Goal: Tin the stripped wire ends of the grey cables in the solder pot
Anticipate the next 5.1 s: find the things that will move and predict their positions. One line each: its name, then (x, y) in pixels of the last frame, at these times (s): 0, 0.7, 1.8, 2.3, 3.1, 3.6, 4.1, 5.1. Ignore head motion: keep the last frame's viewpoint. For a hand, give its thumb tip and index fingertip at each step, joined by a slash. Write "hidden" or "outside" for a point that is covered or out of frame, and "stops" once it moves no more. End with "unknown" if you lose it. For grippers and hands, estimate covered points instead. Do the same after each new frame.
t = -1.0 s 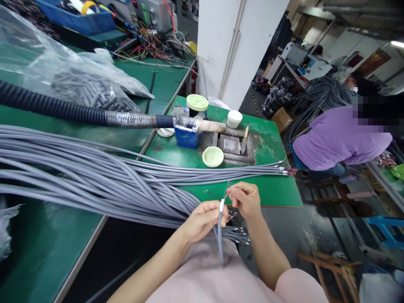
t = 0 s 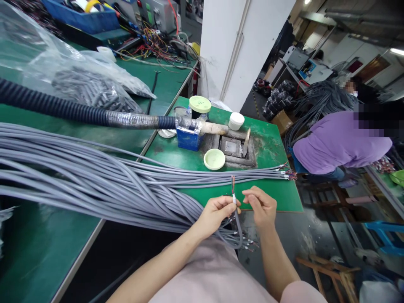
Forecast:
grey cable with stripped wire ends: (237, 215) (250, 162) (254, 141) (251, 138) (256, 179) (238, 226) (241, 232) (255, 234)
left hand: (236, 203)/(239, 205) (198, 190)/(203, 183) (196, 186)/(198, 180) (196, 186)/(199, 180) (203, 188)/(207, 183) (229, 210)/(233, 215) (234, 207)/(231, 220) (236, 206)/(236, 210)
right hand: (248, 197)/(243, 193) (239, 159)/(232, 157) (247, 136)/(243, 137) (246, 134)/(244, 136) (247, 175)/(241, 167) (241, 238)/(232, 234) (240, 238)/(236, 230) (252, 237)/(248, 230)

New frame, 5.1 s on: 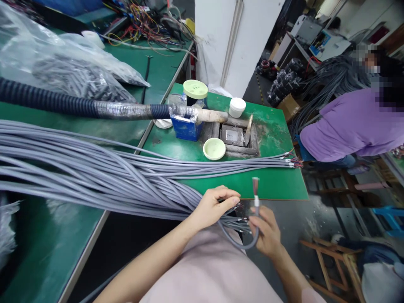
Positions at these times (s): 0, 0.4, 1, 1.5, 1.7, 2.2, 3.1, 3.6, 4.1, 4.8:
grey cable with stripped wire ends: (257, 224) (269, 162) hidden hidden hidden hidden hidden hidden hidden hidden
grey cable with stripped wire ends: hidden (248, 229) (293, 194) (250, 215) (255, 215) (254, 215) (257, 215) (255, 209) stops
left hand: (237, 197)/(237, 200) (230, 183)/(230, 175) (236, 198)/(237, 199) (246, 197)/(243, 198) (245, 190)/(245, 190) (247, 182)/(245, 183) (252, 189)/(248, 193) (252, 190)/(250, 195) (249, 188)/(246, 192) (250, 199)/(252, 199)
right hand: (255, 226)/(250, 219) (249, 240)/(244, 224) (298, 188)/(287, 185) (249, 215)/(240, 218) (255, 213)/(245, 219) (256, 212)/(248, 221) (254, 207)/(249, 189) (253, 193)/(249, 186) (252, 195)/(250, 195) (253, 188)/(250, 191)

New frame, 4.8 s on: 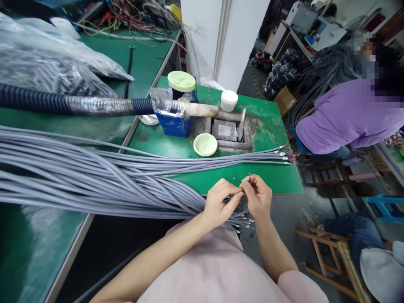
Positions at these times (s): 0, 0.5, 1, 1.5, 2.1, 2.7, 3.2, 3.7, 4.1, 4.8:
grey cable with stripped wire ends: (249, 205) (250, 202) (255, 202) (254, 207) (255, 208) (252, 203) (253, 186) (242, 171) (242, 168) (249, 157)
left hand: (242, 194)/(244, 194) (232, 189)/(234, 191) (221, 182)/(220, 196) (232, 201)/(225, 211) (238, 192)/(232, 209) (239, 197)/(238, 199) (210, 182)/(209, 184) (211, 182)/(210, 183) stops
right hand: (245, 183)/(243, 186) (241, 188)/(239, 193) (244, 193)/(244, 198) (241, 200)/(241, 203) (242, 199)/(243, 202) (243, 188)/(241, 192) (229, 161)/(233, 166) (207, 142)/(209, 144) (208, 140)/(212, 142) (232, 130)/(235, 132)

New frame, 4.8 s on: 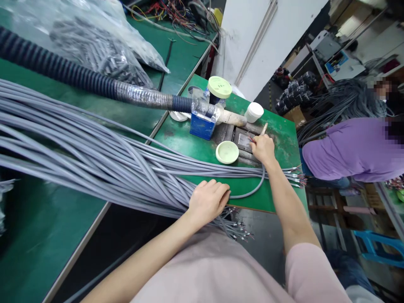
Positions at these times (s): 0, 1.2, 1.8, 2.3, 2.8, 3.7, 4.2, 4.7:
grey cable with stripped wire ends: (263, 173) (273, 187) (283, 220) (270, 219) (269, 220) (269, 225) (267, 235) (257, 230)
left hand: (229, 192)/(228, 191) (228, 193)/(227, 191) (229, 195)/(228, 194) (253, 198)/(251, 192) (253, 198)/(251, 195) (267, 204)/(269, 204) (272, 222)/(271, 225) (263, 217)/(264, 221)
right hand: (252, 143)/(253, 145) (261, 156)/(264, 162) (271, 198)/(273, 204) (258, 196)/(258, 203) (253, 199)/(257, 200) (270, 200)/(270, 197) (285, 196)/(283, 202) (272, 205)/(264, 194)

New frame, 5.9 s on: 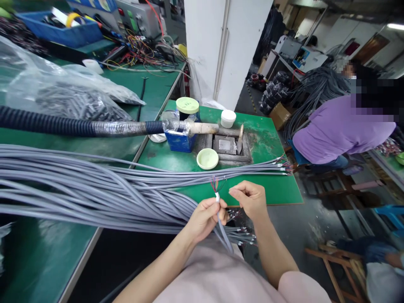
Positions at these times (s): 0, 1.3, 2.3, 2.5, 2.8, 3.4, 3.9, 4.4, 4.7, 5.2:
grey cable with stripped wire ends: (220, 219) (221, 221) (247, 183) (249, 157) (233, 144) (219, 147) (219, 148) (232, 134) (231, 135) (243, 143)
left hand: (219, 203)/(225, 207) (222, 207)/(230, 211) (204, 191)/(212, 187) (191, 187)/(196, 183) (191, 186)/(194, 182) stops
right hand: (230, 190)/(231, 195) (220, 186)/(221, 191) (236, 179)/(229, 172) (235, 155)/(229, 150) (217, 144)/(212, 143) (202, 145)/(199, 146) (204, 143)/(201, 144) (231, 127)/(229, 128) (229, 127)/(228, 129) (233, 138)/(228, 136)

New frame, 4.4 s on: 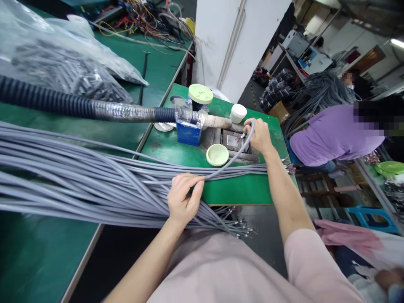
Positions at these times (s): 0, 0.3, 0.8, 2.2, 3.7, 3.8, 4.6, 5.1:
grey cable with stripped wire ends: (251, 134) (248, 134) (265, 146) (248, 231) stops
left hand: (202, 184)/(206, 180) (202, 184)/(205, 180) (204, 183)/(207, 180) (249, 210)/(251, 219) (246, 200)/(239, 204) (247, 199)/(239, 204) (253, 199)/(242, 205) (254, 200)/(243, 206)
right hand: (247, 125)/(244, 126) (244, 125)/(242, 127) (254, 139)/(248, 137) (242, 227)/(236, 238) (247, 223)/(237, 235) (247, 224)/(237, 235) (246, 226)/(236, 238) (245, 227)/(237, 240)

